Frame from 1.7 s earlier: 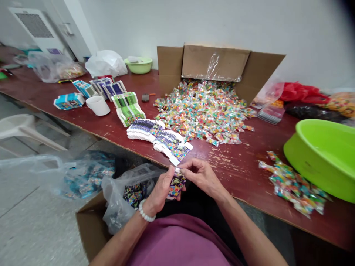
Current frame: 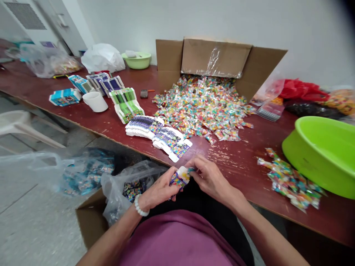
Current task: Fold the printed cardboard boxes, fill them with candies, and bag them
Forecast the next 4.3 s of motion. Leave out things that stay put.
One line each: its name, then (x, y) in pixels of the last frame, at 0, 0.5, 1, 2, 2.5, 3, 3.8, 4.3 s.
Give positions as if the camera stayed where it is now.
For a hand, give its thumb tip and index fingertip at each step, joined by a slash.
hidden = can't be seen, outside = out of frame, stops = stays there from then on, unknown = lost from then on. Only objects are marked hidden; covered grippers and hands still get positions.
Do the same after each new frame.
purple printed candy box: (179, 179) (177, 182) (175, 189) (173, 187) (172, 187) (167, 181) hidden hidden
purple printed candy box: (180, 149) (180, 149) (180, 149) (180, 149) (180, 149) (180, 149) (178, 151) (171, 176)
left hand: (180, 189)/(184, 180) (183, 182)/(186, 176) (178, 169)/(185, 176) (174, 165)/(183, 175) (172, 164)/(184, 170) unknown
right hand: (192, 173)/(185, 171) (186, 173)/(182, 169) (181, 176)/(183, 176) (177, 174)/(177, 175) (177, 173)/(178, 176) (165, 194)/(165, 165) (179, 153)/(189, 143) (179, 159)/(181, 157)

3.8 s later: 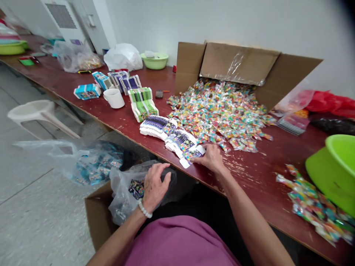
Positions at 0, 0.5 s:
purple printed candy box: (192, 155) (192, 184)
left hand: (168, 173)/(170, 166) (198, 194)/(205, 188)
right hand: (192, 157)/(202, 148) (198, 165)/(198, 163)

